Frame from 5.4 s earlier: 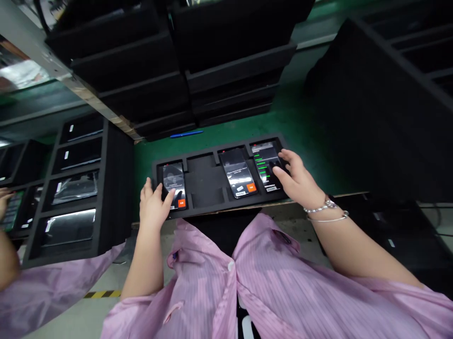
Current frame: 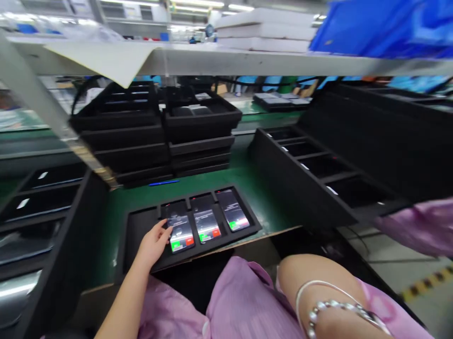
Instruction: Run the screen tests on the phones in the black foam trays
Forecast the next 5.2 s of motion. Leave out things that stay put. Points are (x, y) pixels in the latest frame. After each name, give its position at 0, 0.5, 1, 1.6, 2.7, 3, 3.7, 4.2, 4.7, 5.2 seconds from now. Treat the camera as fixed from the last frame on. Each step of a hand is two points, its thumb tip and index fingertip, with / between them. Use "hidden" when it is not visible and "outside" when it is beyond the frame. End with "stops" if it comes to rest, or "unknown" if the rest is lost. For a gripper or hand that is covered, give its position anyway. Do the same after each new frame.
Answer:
left hand: (172, 226)/(169, 220) (174, 231)/(170, 222) (179, 261)/(178, 246) (180, 258)/(178, 246) (183, 250)/(177, 234) (184, 249)/(177, 233) (188, 249)/(180, 232) (188, 246)/(179, 230) (184, 241)/(178, 229) (182, 218)/(178, 206)

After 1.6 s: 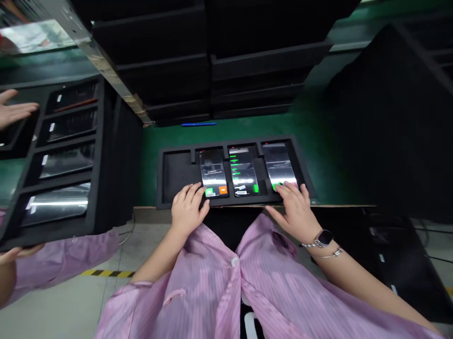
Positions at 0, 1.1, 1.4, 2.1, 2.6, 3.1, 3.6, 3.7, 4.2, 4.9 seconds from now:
left hand: (206, 200)/(205, 189) (210, 194)/(205, 179) (211, 193)/(204, 177) (215, 194)/(207, 177) (216, 192)/(207, 175) (212, 186)/(206, 173) (213, 163)/(208, 149) (219, 144)/(217, 135) (221, 136)/(219, 131) (200, 194)/(199, 179)
right hand: (269, 206)/(273, 186) (241, 203)/(241, 188) (252, 200)/(255, 186) (245, 185)/(251, 173) (236, 192)/(239, 176) (234, 193)/(237, 174) (289, 153)/(296, 135) (275, 126)/(272, 124) (228, 133)/(230, 138) (295, 179)/(287, 176)

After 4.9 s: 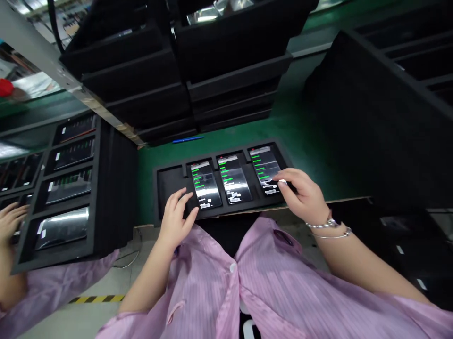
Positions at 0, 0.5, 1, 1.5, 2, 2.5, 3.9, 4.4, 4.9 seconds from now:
left hand: (195, 207)/(193, 193) (205, 211)/(199, 196) (212, 209)/(201, 192) (168, 219)/(153, 208) (161, 220)/(142, 203) (204, 220)/(197, 206) (219, 235)/(202, 212) (219, 235)/(205, 212) (212, 232)/(202, 211)
right hand: (282, 183)/(275, 181) (266, 194)/(261, 192) (252, 193)/(250, 181) (297, 183)/(301, 179) (324, 172)/(320, 167) (235, 219)/(229, 206) unknown

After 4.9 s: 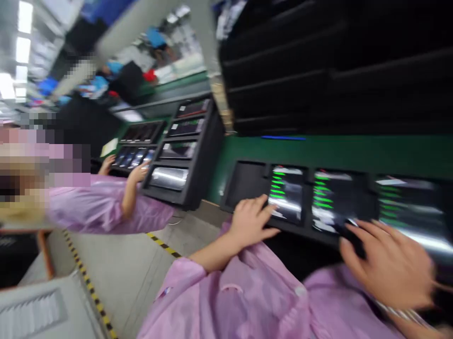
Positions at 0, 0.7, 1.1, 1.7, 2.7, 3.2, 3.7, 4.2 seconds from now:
black foam tray with three phones: (329, 202) (329, 202) (329, 202) (318, 193) (305, 187) (279, 199) (308, 186) (434, 184)
black smartphone: (287, 194) (287, 194) (287, 194) (287, 184) (281, 180) (269, 191) (284, 182) (384, 162)
left hand: (281, 234)/(276, 208) (281, 207)/(279, 195) (279, 204)/(278, 191) (235, 186)/(229, 180) (202, 202)/(193, 180) unknown
right hand: (340, 237)/(341, 228) (330, 230)/(331, 217) (343, 232)/(351, 214) outside outside outside outside unknown

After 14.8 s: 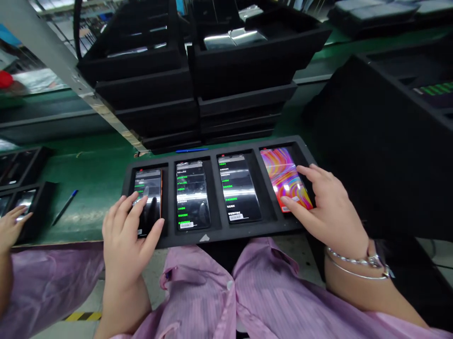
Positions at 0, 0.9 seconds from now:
right hand: (287, 197)/(298, 167) (276, 184)/(282, 158)

